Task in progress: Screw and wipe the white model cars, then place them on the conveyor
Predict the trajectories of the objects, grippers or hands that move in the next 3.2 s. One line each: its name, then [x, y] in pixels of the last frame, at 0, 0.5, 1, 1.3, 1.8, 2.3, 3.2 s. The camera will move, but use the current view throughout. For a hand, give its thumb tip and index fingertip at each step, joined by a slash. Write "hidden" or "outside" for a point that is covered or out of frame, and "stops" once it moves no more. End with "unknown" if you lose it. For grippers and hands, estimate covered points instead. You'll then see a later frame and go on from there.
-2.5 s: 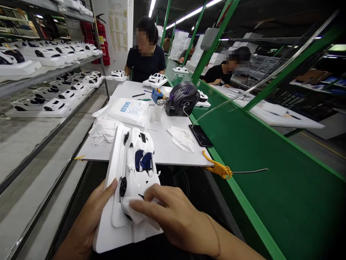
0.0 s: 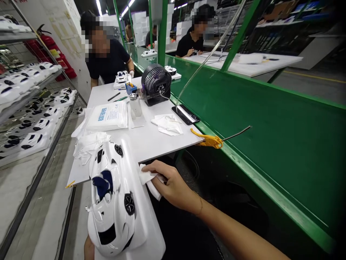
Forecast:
white model car on foam tray: hidden hidden [122, 199] [125, 199] [130, 199] [132, 197] [123, 198]
white wiping cloth: [149, 179] [117, 162] [137, 189] [128, 171] [112, 163] [111, 153] [126, 194]
right hand: [154, 176]/[142, 171] [122, 164]/[115, 163] [148, 183]/[135, 182] [138, 170]/[125, 168] [124, 155]/[114, 161] [120, 147]/[107, 148] [111, 226]/[97, 219]

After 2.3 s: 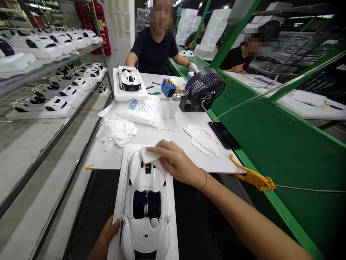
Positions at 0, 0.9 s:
white wiping cloth: [151, 156] [168, 219]
right hand: [162, 152]/[148, 148] [143, 254]/[127, 235]

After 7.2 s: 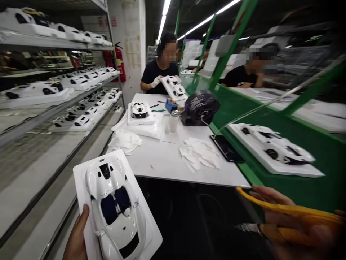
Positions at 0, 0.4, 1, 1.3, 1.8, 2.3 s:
white model car on foam tray: [116, 209] [71, 223] [76, 224] [77, 224] [78, 224] [66, 231]
yellow air blow gun with metal nozzle: hidden [147, 241] [128, 228] [119, 239] [133, 220] [155, 240]
left hand: [89, 206]/[99, 201] [40, 224]/[47, 216] [52, 224]/[55, 216] [55, 222]/[57, 215] [58, 222]/[57, 215] [39, 235]/[51, 222]

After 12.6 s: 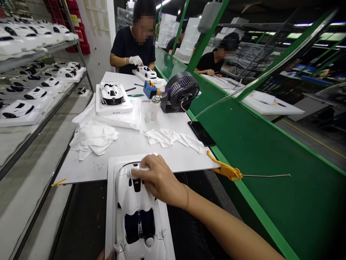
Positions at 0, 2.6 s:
white wiping cloth: [135, 172] [203, 175]
right hand: [145, 173]/[131, 172] [205, 182]/[190, 174]

